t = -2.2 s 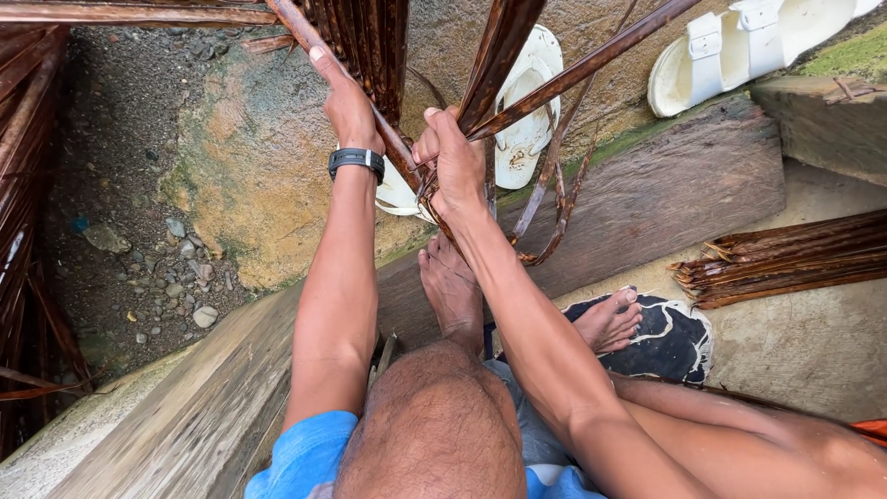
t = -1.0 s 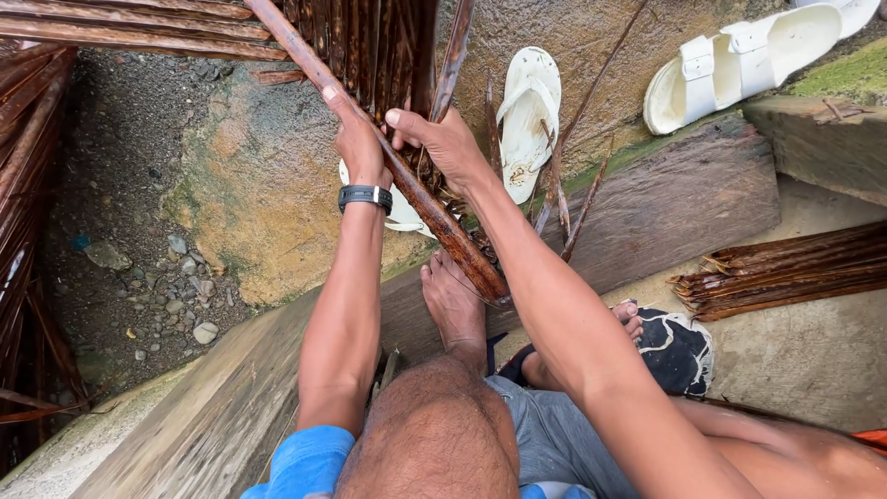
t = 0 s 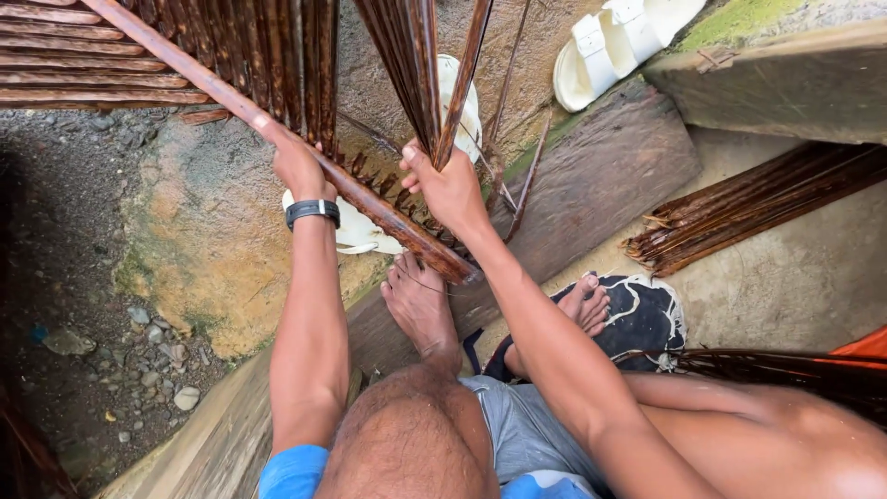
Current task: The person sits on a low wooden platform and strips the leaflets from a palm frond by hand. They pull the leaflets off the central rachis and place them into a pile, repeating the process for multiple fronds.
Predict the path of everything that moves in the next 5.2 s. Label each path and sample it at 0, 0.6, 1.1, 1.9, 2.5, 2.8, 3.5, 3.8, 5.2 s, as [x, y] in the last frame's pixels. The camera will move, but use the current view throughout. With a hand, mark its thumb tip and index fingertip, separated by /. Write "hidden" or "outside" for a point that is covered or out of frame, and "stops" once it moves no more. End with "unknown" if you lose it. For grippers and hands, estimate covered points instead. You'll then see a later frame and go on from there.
brown palm frond: [229, 97] [229, 98] [241, 101] [149, 91] [336, 99] [358, 132] [377, 141] [371, 144] [266, 105]
bunch of brown palm leaflets: [423, 69] [327, 58] [348, 65] [283, 27] [543, 98] [631, 150] outside [787, 227] hidden
left hand: [264, 122]/[306, 139] [253, 124]/[313, 137] [262, 126]/[322, 145] [410, 75]/[430, 103] [409, 131]/[410, 151] [413, 166]/[415, 172] [418, 168]/[414, 177] [420, 168]/[416, 176] [324, 156]/[342, 157]
right hand: [411, 150]/[405, 158] [294, 124]/[316, 130] [300, 118]/[324, 142] [377, 145]/[386, 145] [610, 243]/[621, 213] [708, 301]/[704, 294] [885, 364]/[885, 365] [718, 233]/[723, 239] [419, 185]/[417, 184]

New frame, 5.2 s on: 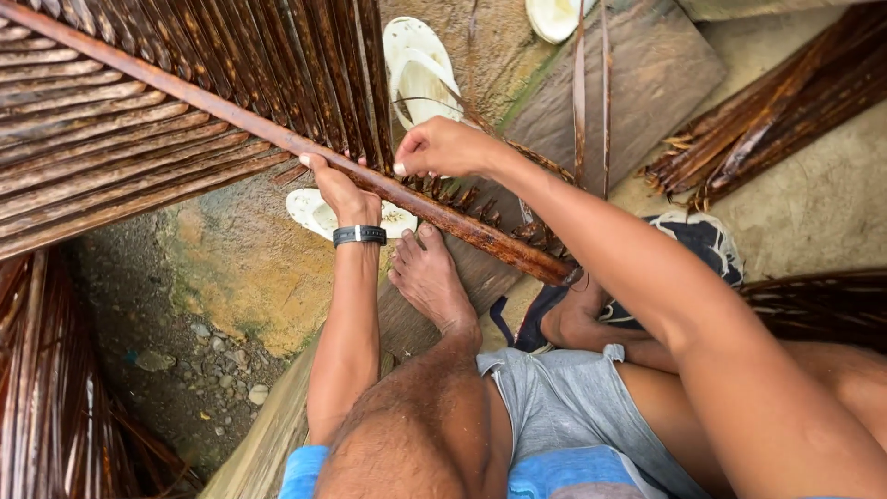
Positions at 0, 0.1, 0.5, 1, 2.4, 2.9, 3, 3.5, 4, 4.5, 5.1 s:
brown palm frond: [243, 121] [230, 119] [216, 119] [218, 116] [265, 140] [184, 136] [179, 122] [193, 126] [208, 131] [207, 140] [196, 123]
bunch of brown palm leaflets: hidden hidden hidden [277, 93] [509, 64] [563, 45] [434, 50] [271, 51] [432, 31] [423, 57] [336, 27]
left hand: [310, 156]/[330, 154] [296, 154]/[320, 152] [264, 137]/[299, 128] [261, 142]/[300, 132] [262, 154]/[292, 160] [205, 166]/[248, 151] [217, 161]/[256, 136] [241, 158]/[296, 152] [249, 158]/[309, 161] [225, 159]/[283, 168] [226, 148]/[284, 144]
right hand: [397, 168]/[399, 166] [393, 180]/[390, 169] [378, 169]/[374, 175] [335, 152]/[328, 154] [378, 132]/[399, 168] [405, 102]/[403, 152] [366, 101]/[385, 148] [276, 130]/[297, 152] [321, 132]/[340, 158] [352, 158]/[377, 189] [304, 96]/[301, 90]

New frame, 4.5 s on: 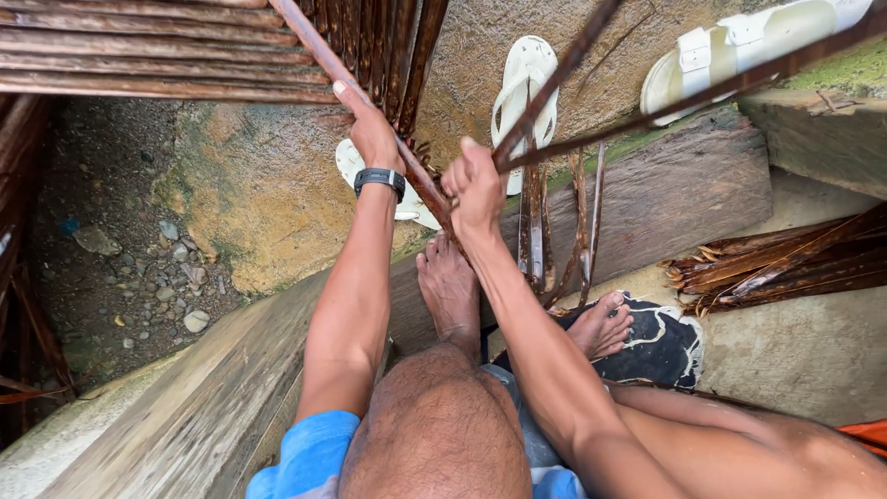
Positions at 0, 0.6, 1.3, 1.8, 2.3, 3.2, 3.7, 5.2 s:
brown palm frond: [326, 58] [311, 35] [311, 43] [315, 48] [313, 38] [324, 40] [317, 45] [324, 38]
bunch of brown palm leaflets: [582, 90] [535, 28] [476, 25] [553, 67] [603, 60] [382, 15] [477, 33] [371, 2]
left hand: [335, 85]/[376, 118] [332, 74]/[375, 96] [332, 81]/[382, 83] [331, 88]/[386, 109] [343, 90]/[399, 109] [338, 86]/[385, 64] [329, 88]/[384, 111] [341, 87]/[387, 66]
right hand: [466, 144]/[474, 181] [474, 71]/[462, 63] [412, 81]/[419, 95] [423, 114]/[426, 145] [444, 141]/[463, 172] [360, 85]/[359, 68] [407, 70]/[425, 107] [349, 64]/[363, 59]

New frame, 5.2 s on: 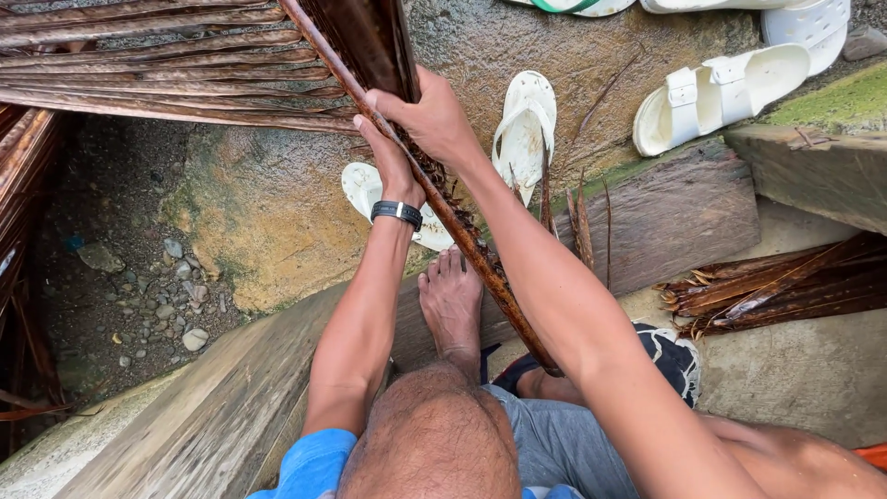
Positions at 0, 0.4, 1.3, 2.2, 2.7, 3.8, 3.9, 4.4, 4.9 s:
brown palm frond: [340, 72] [342, 75] [341, 72] [335, 49] [351, 68] [346, 27] [338, 23] [386, 69] [406, 117]
bunch of brown palm leaflets: [388, 44] [454, 50] [506, 66] [383, 29] [464, 39] [632, 72] [628, 54] [642, 84] [778, 268]
left hand: [355, 118]/[396, 98] [357, 123]/[385, 114] [371, 122]/[415, 141] [381, 133]/[415, 120] [374, 113]/[409, 131] [365, 72]/[388, 70] [369, 88]/[393, 96] [472, 139]/[444, 147] [450, 156]/[442, 157]
right hand: [366, 99]/[378, 94] [399, 87]/[420, 124] [429, 137]/[432, 169] [366, 97]/[386, 101] [418, 84]/[428, 125] [530, 122]/[542, 174] [538, 113]/[541, 162] [624, 218]/[648, 195] [756, 369]/[765, 357]

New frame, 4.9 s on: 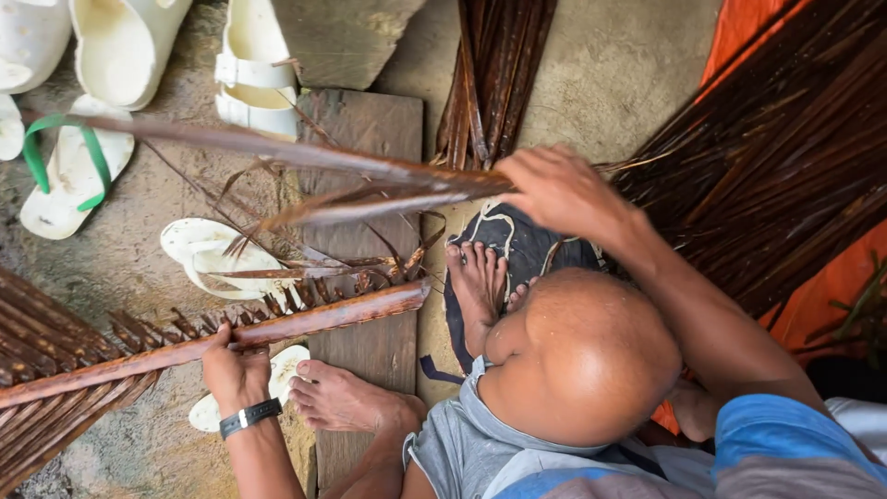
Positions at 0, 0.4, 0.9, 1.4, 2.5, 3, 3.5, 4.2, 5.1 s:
brown palm frond: [152, 360] [166, 357] [158, 365] [115, 380] outside [8, 411] [19, 412] [78, 381] [81, 348]
bunch of brown palm leaflets: [360, 180] [627, 26] [538, 31] [523, 52] hidden hidden hidden hidden hidden
bunch of brown palm leaflets: hidden hidden hidden hidden [1, 414] outside outside [26, 323] outside
left hand: [219, 327]/[222, 329] [231, 329]/[220, 335] [229, 331]/[218, 336] [103, 375]/[138, 364] [208, 370]/[184, 364] [152, 398]/[153, 378] [95, 403]/[108, 375] [62, 392]/[87, 382] [87, 394]/[100, 380]
right hand: [500, 198]/[501, 177] [778, 72]/[788, 34] [519, 60]/[534, 62] [460, 159]/[510, 169] [137, 426]/[131, 404] [114, 445]/[139, 427] outside/[73, 480] [69, 451]/[136, 439] [27, 497]/[65, 435]

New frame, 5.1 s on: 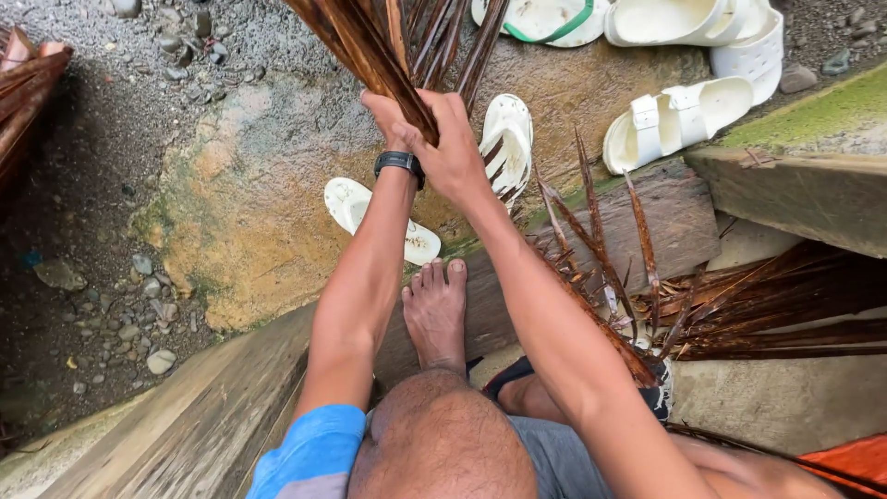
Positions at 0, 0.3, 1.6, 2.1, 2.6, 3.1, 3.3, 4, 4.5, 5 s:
brown palm frond: [409, 69] [422, 62] [392, 85] [378, 84] [397, 86] [389, 77] [392, 79] [419, 57] [390, 80] [434, 77]
bunch of brown palm leaflets: [374, 58] [363, 48] [532, 45] [701, 82] [473, 43] [479, 58] [482, 61] [359, 47] [249, 88] [366, 57]
left hand: [364, 89]/[382, 95] [377, 71]/[401, 85] [373, 66]/[395, 68] [354, 51]/[371, 62] [345, 51]/[394, 57] [352, 60]/[395, 67] [353, 59]/[398, 71] [385, 66]/[401, 79] [388, 72]/[405, 92] [378, 68]/[396, 92]
right hand: [401, 125]/[405, 113] [398, 117]/[409, 124] [429, 149]/[447, 182] [513, 117]/[519, 157] [420, 66]/[393, 51] [446, 65]/[394, 54] [444, 71]/[389, 62] [383, 98]/[382, 99] [394, 147]/[394, 131] [398, 116]/[413, 143]

